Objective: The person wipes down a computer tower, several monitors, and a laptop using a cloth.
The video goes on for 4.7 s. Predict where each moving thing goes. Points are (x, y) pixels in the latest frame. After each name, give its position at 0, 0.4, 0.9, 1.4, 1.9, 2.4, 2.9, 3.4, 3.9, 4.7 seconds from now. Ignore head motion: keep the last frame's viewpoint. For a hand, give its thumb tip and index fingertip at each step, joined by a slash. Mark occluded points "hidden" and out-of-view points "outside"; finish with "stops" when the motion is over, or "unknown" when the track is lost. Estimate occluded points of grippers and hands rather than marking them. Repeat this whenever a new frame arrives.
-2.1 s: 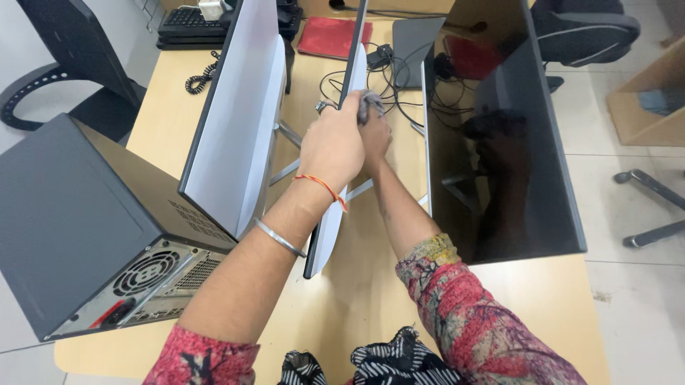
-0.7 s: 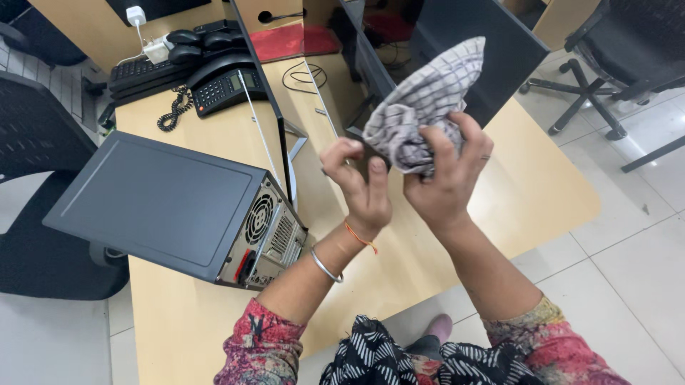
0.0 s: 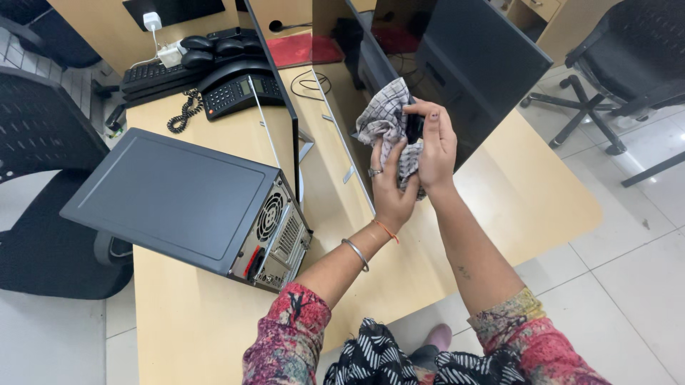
grey checkered cloth: (390, 126) (360, 130) (366, 96) (337, 31) (331, 127) (343, 139) (447, 74) (564, 132) (644, 182) (507, 35)
left hand: (414, 173)/(402, 141) (374, 147)/(365, 133) (378, 128)/(374, 107) (342, 42)/(335, 35) (338, 132)/(328, 132) (353, 142)/(342, 136) (450, 137)/(442, 102) (554, 126)/(537, 100) (516, 92)/(494, 78) (551, 1)/outside
right hand: (435, 112)/(410, 112) (413, 133)/(411, 136) (403, 124)/(413, 106) (400, 133)/(408, 117) (397, 136)/(405, 120) (395, 129)/(403, 111) (471, 137)/(445, 101) (557, 147)/(564, 128) (634, 187)/(647, 172) (501, 36)/(494, 17)

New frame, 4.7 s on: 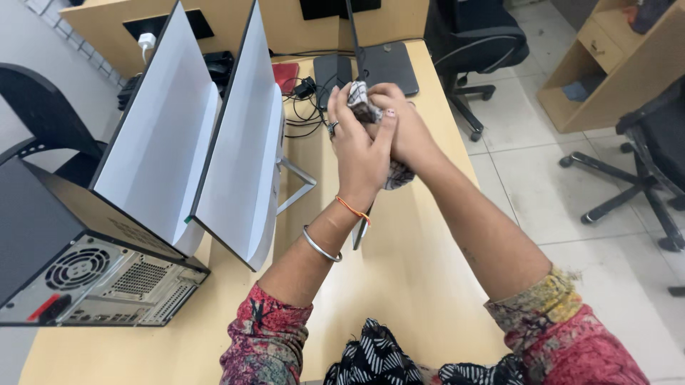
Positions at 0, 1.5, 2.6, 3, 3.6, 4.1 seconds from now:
grey checkered cloth: (377, 128) (379, 97) (331, 45) outside (349, 111) (368, 151)
left hand: (388, 110)/(341, 87) (362, 110)/(344, 135) (347, 130)/(346, 143) (349, 153)/(342, 161) (344, 212)/(353, 257) (345, 213)/(349, 261)
right hand: (365, 129)/(364, 105) (390, 91)/(367, 73) (346, 54)/(331, 37) (337, 1)/outside (362, 116)/(342, 96) (376, 146)/(355, 151)

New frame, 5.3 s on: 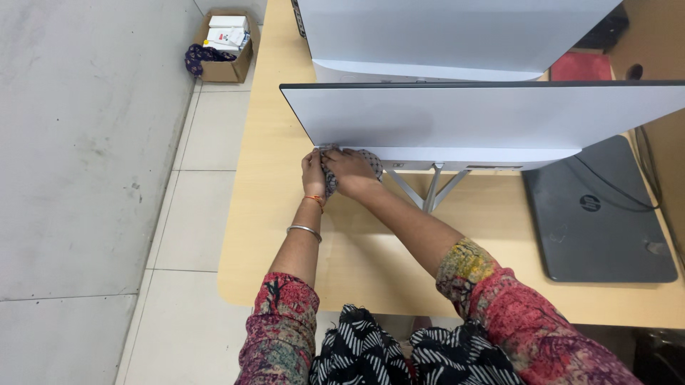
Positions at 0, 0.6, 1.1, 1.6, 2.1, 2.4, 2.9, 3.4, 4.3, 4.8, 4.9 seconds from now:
grey checkered cloth: (353, 168) (512, 171) (467, 176) (494, 183) (455, 182) (489, 182) (432, 208) (462, 195) (403, 204) (382, 189) (383, 188)
left hand: (318, 150)/(316, 153) (441, 171)/(454, 159) (464, 175)/(471, 154) (469, 182)/(470, 156) (467, 185)/(470, 157) (467, 185)/(468, 158) (422, 211)/(430, 186) (373, 204)/(377, 180) (361, 190)/(348, 168) stops
right hand: (341, 178)/(326, 160) (530, 177)/(520, 153) (465, 176)/(476, 168) (504, 174)/(507, 166) (470, 172)/(466, 160) (503, 166)/(494, 162) (439, 218)/(440, 188) (452, 193)/(451, 170) (394, 213)/(409, 192) (366, 185)/(376, 167) (362, 176)/(368, 165)

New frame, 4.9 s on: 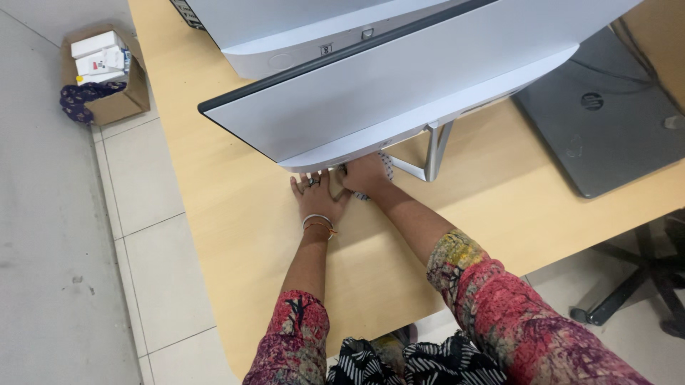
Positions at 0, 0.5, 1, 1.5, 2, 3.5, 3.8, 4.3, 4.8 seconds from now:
grey checkered cloth: (369, 174) (368, 176) (409, 199) (459, 195) (350, 163) (466, 189) (518, 200) (610, 142) (595, 109)
left hand: (351, 190)/(323, 167) (350, 189)/(321, 165) (350, 188)/(321, 164) (330, 182)/(294, 152) (298, 151)/(302, 158) (371, 179)/(370, 191) (457, 185)/(456, 186) (526, 125)/(507, 104) (531, 123)/(511, 93)
right hand: (341, 171)/(342, 155) (356, 182)/(356, 153) (415, 218)/(407, 191) (465, 197)/(479, 181) (337, 162)/(368, 156) (459, 201)/(459, 178) (511, 216)/(505, 188) (603, 170)/(619, 136) (582, 128)/(585, 104)

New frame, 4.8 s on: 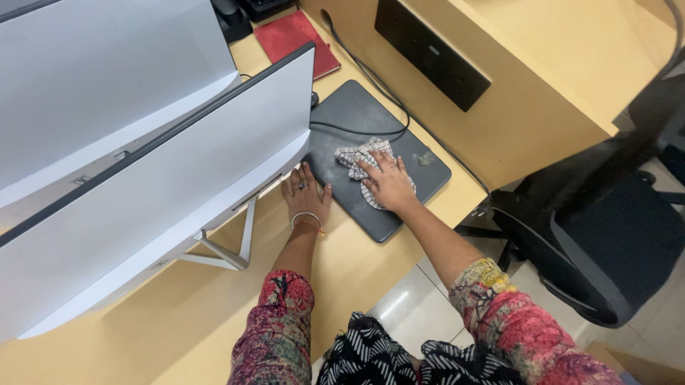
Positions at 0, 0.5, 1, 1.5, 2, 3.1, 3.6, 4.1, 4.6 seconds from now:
grey checkered cloth: (367, 166) (354, 120) (343, 96) (354, 174) (322, 142) (357, 163) (398, 160) (352, 112) (338, 100)
left hand: (329, 185)/(304, 163) (330, 187)/(304, 166) (326, 188)/(302, 167) (311, 186)/(298, 170) (310, 186)/(297, 172) (310, 189)/(297, 171) (343, 151)/(314, 142) (345, 152)/(320, 135) (346, 153)/(321, 136)
right hand: (363, 184)/(359, 163) (351, 140)/(344, 118) (336, 113)/(328, 91) (369, 193)/(348, 179) (335, 159)/(316, 149) (367, 182)/(353, 173) (403, 178)/(391, 165) (353, 128)/(343, 111) (339, 114)/(325, 95)

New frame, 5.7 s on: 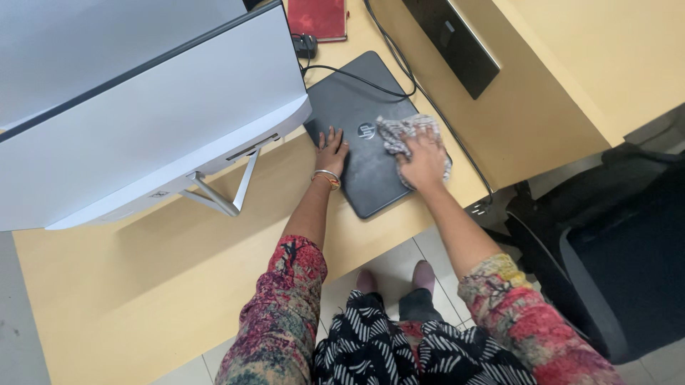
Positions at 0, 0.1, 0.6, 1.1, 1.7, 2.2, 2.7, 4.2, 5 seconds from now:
grey checkered cloth: (409, 141) (375, 161) (433, 171) (389, 148) (466, 85) (440, 54) (442, 78) (461, 80) (448, 73)
left hand: (346, 142)/(340, 130) (341, 140)/(339, 131) (355, 150)/(342, 130) (364, 120)/(359, 119) (435, 65)/(438, 53) (419, 21)/(415, 9) (431, 45)/(424, 39) (458, 63)/(442, 43) (470, 43)/(447, 29)
right hand: (396, 163)/(396, 141) (370, 183)/(368, 160) (434, 196)/(421, 172) (399, 150)/(405, 125) (494, 42)/(521, 20) (489, 41)/(509, 21) stops

